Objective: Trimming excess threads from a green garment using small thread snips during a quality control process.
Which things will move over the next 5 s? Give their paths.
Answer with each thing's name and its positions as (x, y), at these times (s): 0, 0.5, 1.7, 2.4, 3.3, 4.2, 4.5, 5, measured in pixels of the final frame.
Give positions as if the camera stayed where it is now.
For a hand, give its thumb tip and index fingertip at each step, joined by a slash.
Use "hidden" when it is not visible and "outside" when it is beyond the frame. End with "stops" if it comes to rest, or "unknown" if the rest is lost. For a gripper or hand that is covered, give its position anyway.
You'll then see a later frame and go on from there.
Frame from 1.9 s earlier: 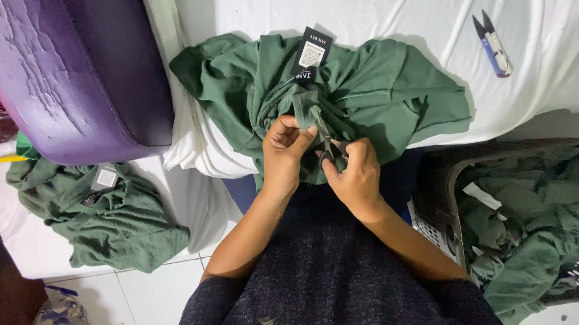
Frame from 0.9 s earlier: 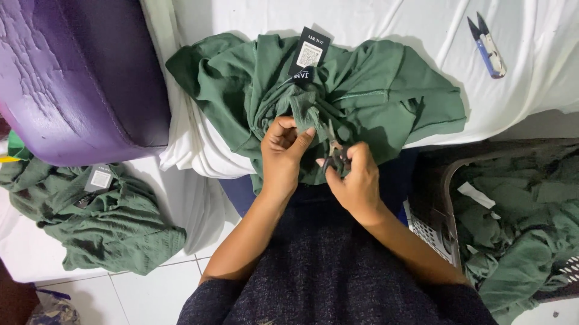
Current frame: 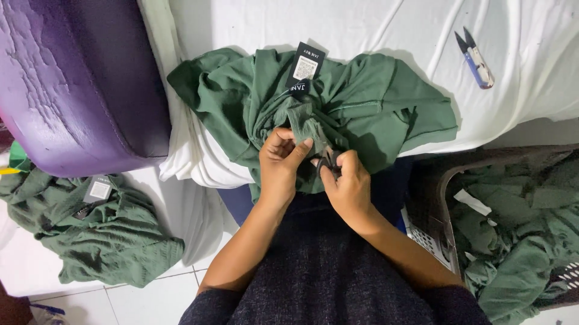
green shirt with black hang tag: (323, 112) (316, 113) (304, 114) stops
small black-handled scissors: (327, 154) (327, 135) (326, 141) (329, 130) (319, 129) (311, 149) (314, 147) (317, 151)
left hand: (310, 139)/(302, 139) (305, 139)/(305, 130) (305, 165)/(276, 139) (299, 164)/(291, 155) (281, 150)/(290, 152) (278, 143)/(290, 164) (290, 149)/(295, 152) (292, 145)/(296, 162)
right hand: (323, 163)/(341, 168) (312, 149)/(338, 149) (312, 153)/(331, 151) (313, 143)/(331, 143) (306, 138)/(331, 136) (309, 144)/(328, 152) (310, 142)/(327, 148) (309, 146)/(329, 154)

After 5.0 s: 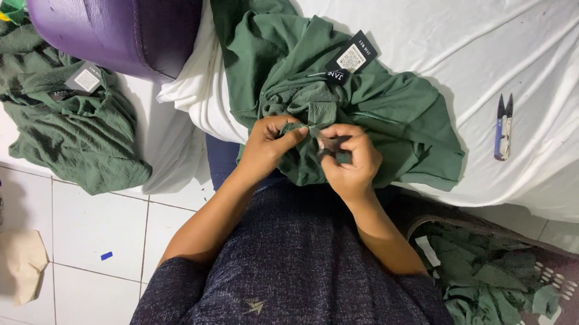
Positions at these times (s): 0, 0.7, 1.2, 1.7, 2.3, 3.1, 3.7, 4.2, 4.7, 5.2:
small black-handled scissors: (327, 144) (337, 141) (305, 147) (296, 151) (317, 149) (321, 135) (317, 141) (339, 141) (326, 140) (311, 139)
left hand: (307, 127)/(303, 145) (300, 124)/(303, 138) (298, 122)/(297, 136) (300, 122)/(297, 139) (300, 121)/(295, 139) (300, 121)/(294, 142) (301, 120)/(296, 139) (302, 121)/(307, 130) (309, 124)/(314, 129) (310, 131)/(315, 132)
right hand: (322, 136)/(338, 152) (325, 133)/(342, 150) (311, 133)/(321, 154) (311, 135)/(311, 160) (317, 139)/(328, 157) (322, 130)/(332, 144) (322, 131)/(329, 153) (329, 134)/(340, 148) (324, 135)/(336, 149) (325, 127)/(326, 147)

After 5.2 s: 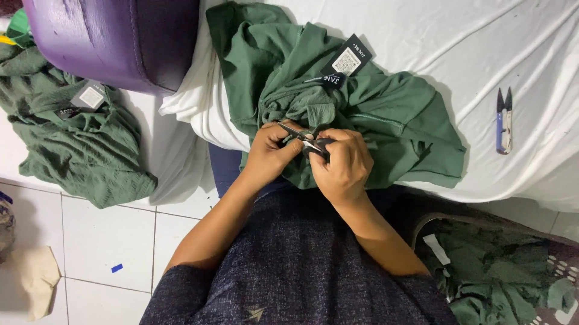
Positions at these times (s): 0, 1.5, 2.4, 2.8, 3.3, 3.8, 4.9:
small black-handled scissors: (309, 144) (370, 140) (371, 154) (341, 130) (319, 127) (310, 137) (335, 138)
left hand: (308, 136)/(313, 137) (261, 143)/(261, 140) (249, 131)/(253, 129) (296, 143)/(257, 104) (256, 128)/(249, 114) (240, 117)/(238, 112) (316, 156)/(315, 154)
right hand: (323, 131)/(325, 151) (346, 142)/(361, 148) (347, 156)/(359, 158) (319, 128)/(343, 131) (316, 129)/(324, 129) (311, 130)/(322, 140) (322, 135)/(343, 144)

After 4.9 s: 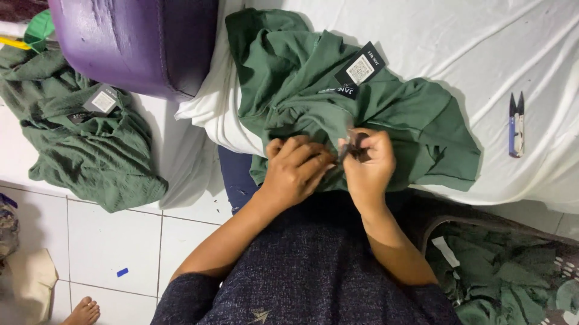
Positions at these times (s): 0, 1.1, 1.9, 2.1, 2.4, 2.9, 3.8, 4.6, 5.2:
small black-handled scissors: (350, 143) (383, 121) (292, 121) (303, 120) (324, 122) (324, 127) (319, 118) (341, 123) (345, 116)
left hand: (334, 161)/(333, 158) (286, 131)/(271, 114) (289, 137)/(285, 128) (271, 139)/(279, 137) (280, 139)/(274, 121) (272, 119)/(271, 108) (317, 147)/(317, 141) (286, 117)/(290, 116) (297, 100)/(297, 93)
right hand: (337, 139)/(359, 148) (373, 113)/(385, 126) (295, 126)/(308, 124) (298, 125)/(314, 124) (307, 124)/(317, 124) (307, 135)/(322, 134) (322, 125)/(337, 126) (328, 126)/(346, 127) (340, 114)/(359, 126)

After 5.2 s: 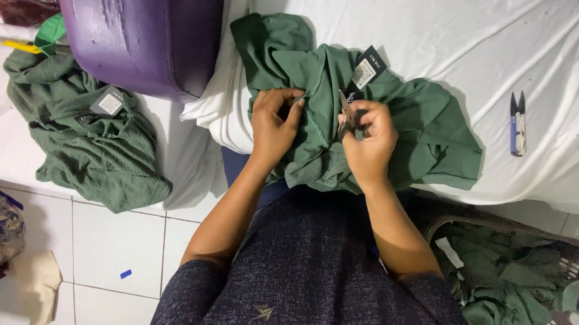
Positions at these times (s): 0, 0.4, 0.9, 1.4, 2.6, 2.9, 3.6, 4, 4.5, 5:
green shirt with black hang tag: (346, 111) (345, 111) (344, 111) (345, 114) (357, 131) (358, 130) (369, 127) (365, 127) (357, 123) (360, 116)
small black-handled scissors: (347, 116) (343, 88) (344, 135) (315, 102) (445, 149) (444, 146) (449, 150) (459, 155) (451, 143) (410, 146)
left hand: (300, 100)/(300, 94) (291, 99)/(293, 96) (284, 101)/(278, 91) (299, 116)/(283, 99) (277, 90)/(279, 89) (278, 89)/(276, 87) (336, 148)/(327, 128) (284, 112)/(292, 102) (311, 127)/(279, 83) (321, 162)/(317, 151)
right hand: (342, 114)/(361, 125) (331, 84)/(349, 91) (320, 135)/(349, 138) (298, 106)/(316, 107) (425, 130)/(435, 143) (427, 132)/(436, 140) (432, 133)/(445, 145) (446, 143)/(467, 158) (449, 144)/(464, 151) (411, 143)/(415, 156)

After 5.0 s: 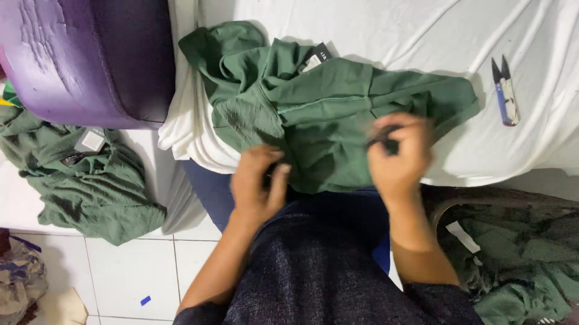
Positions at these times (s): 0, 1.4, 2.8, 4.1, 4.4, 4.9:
green shirt with black hang tag: (321, 113) (322, 124) (314, 124) (322, 122) (317, 122) (313, 116)
small black-handled scissors: (382, 135) (330, 193) (305, 171) (322, 185) (337, 169) (378, 79)
left hand: (289, 167)/(281, 157) (283, 149)/(284, 148) (264, 140)/(273, 135) (288, 146)/(287, 147) (271, 135)/(264, 139) (249, 40)/(230, 62)
right hand: (383, 132)/(387, 146) (312, 197)/(334, 197) (313, 165)/(317, 174) (323, 179)/(333, 191) (329, 159)/(341, 173) (384, 82)/(398, 97)

